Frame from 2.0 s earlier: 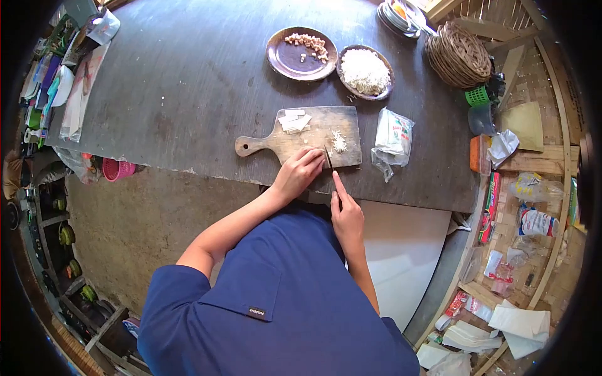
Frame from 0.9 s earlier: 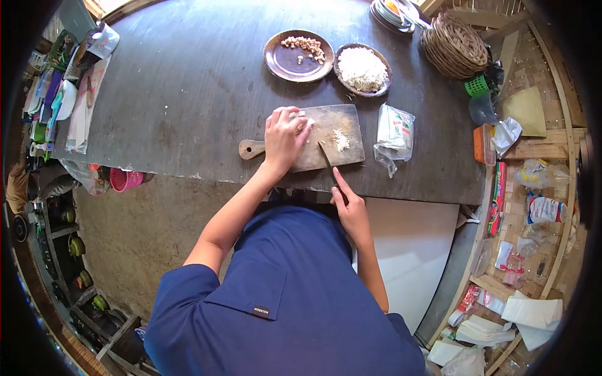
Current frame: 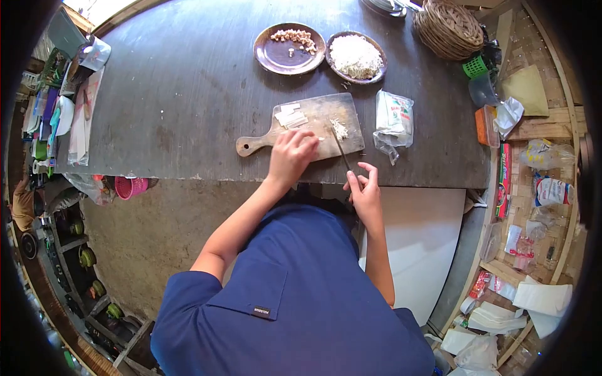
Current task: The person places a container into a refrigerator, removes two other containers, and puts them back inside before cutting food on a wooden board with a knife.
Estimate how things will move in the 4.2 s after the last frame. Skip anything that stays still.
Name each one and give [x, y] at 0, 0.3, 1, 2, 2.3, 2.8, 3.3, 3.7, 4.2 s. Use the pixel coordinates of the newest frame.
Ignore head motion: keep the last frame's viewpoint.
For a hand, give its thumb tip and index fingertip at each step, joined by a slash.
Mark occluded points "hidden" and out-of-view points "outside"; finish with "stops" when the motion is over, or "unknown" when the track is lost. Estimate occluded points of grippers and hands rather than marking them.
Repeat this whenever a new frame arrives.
small bunch of white food strips: [318, 139] [327, 144] hidden [333, 141] stops
left hand: [315, 148]/[316, 140] [328, 154]/[330, 146] [329, 156]/[334, 146] [323, 160]/[333, 145] stops
right hand: [350, 172]/[357, 166] [350, 184]/[357, 180] [357, 168]/[361, 175] [349, 165]/[349, 178] [353, 175]/[351, 188] [355, 174]/[353, 184] [355, 167]/[355, 176] [351, 162]/[353, 171] [351, 162]/[352, 172]

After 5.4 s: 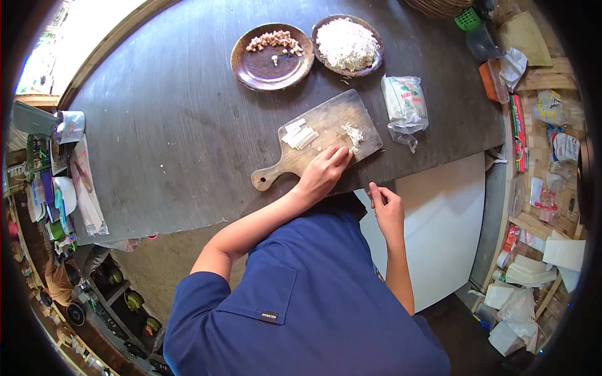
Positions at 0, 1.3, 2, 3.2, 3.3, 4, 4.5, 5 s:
small bunch of white food strips: [353, 149] [359, 164] stops
left hand: [339, 170]/[349, 152] [353, 177]/[357, 161] [346, 180]/[357, 164] [348, 183]/[355, 165] [348, 184]/[355, 164] [345, 182]/[356, 166] stops
right hand: [371, 184]/[370, 196] [379, 186]/[376, 195] [378, 194]/[378, 203] [377, 191]/[376, 202] [375, 189]/[373, 199] [374, 187]/[373, 195] stops

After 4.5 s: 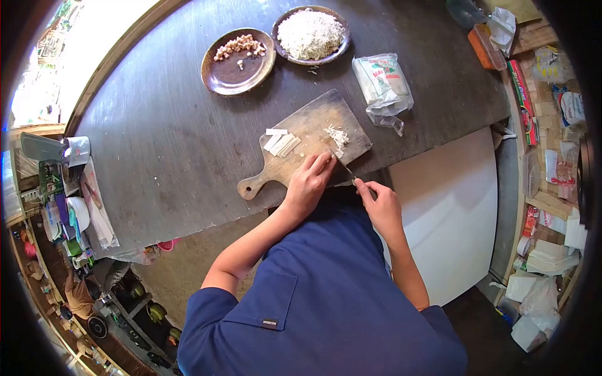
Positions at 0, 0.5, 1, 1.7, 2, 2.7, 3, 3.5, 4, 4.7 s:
small kitchen knife: [350, 173] [348, 169] [346, 167] [351, 173] [349, 172] [345, 168] [351, 176] [346, 171] [341, 165] [340, 166]
right hand: [356, 180]/[361, 189] [353, 176]/[358, 186] [350, 173]/[354, 188] [356, 179]/[359, 193] [353, 177]/[358, 192] [350, 174]/[353, 190] [355, 181]/[358, 196] [349, 173]/[354, 186] stops

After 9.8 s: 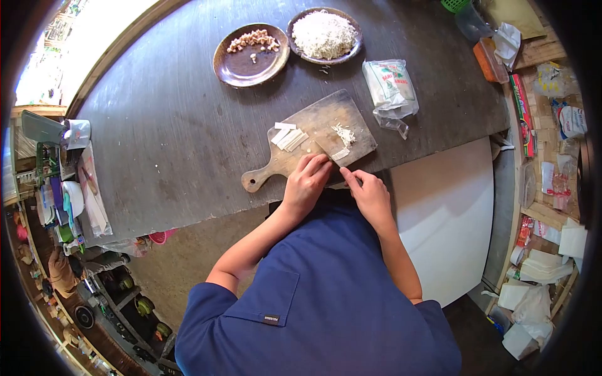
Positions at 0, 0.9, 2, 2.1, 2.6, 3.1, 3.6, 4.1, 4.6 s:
small kitchen knife: [338, 165] [338, 168] [341, 175] [335, 167] [342, 176] [344, 178] [340, 173] [338, 172] [336, 168]
right hand: [345, 171]/[351, 186] [345, 172]/[353, 184] [346, 180]/[353, 194] [342, 174]/[349, 187] [348, 181]/[354, 196] [346, 183]/[355, 196] [344, 179]/[354, 192] [341, 177]/[352, 191] [344, 174]/[351, 190]

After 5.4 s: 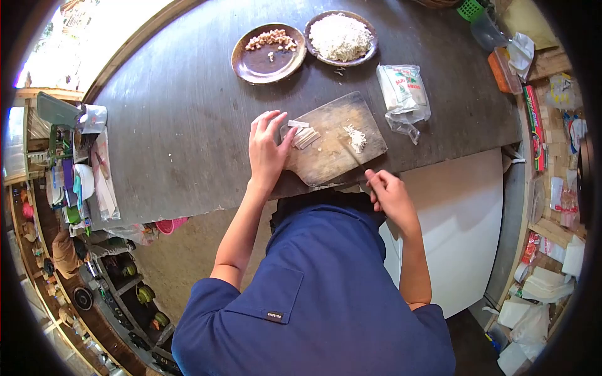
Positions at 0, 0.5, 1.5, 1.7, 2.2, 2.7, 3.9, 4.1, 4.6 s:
small kitchen knife: [362, 167] [364, 166] [366, 169] [363, 173] [360, 172] [359, 169] [359, 169] [353, 157] [353, 159]
white food strip: [287, 133] [286, 134] [341, 153] [342, 155] [349, 154] stops
left hand: [293, 130]/[284, 114] [291, 135]/[284, 128] [342, 166]/[349, 152] [340, 171]/[350, 156] stops
right hand: [368, 170]/[370, 190] [364, 177]/[371, 185] [369, 197]/[369, 172] [367, 202]/[367, 177] [365, 205]/[363, 177] [367, 200]/[363, 171] [367, 201]/[363, 173] [359, 187]/[356, 158] [359, 188]/[357, 160]

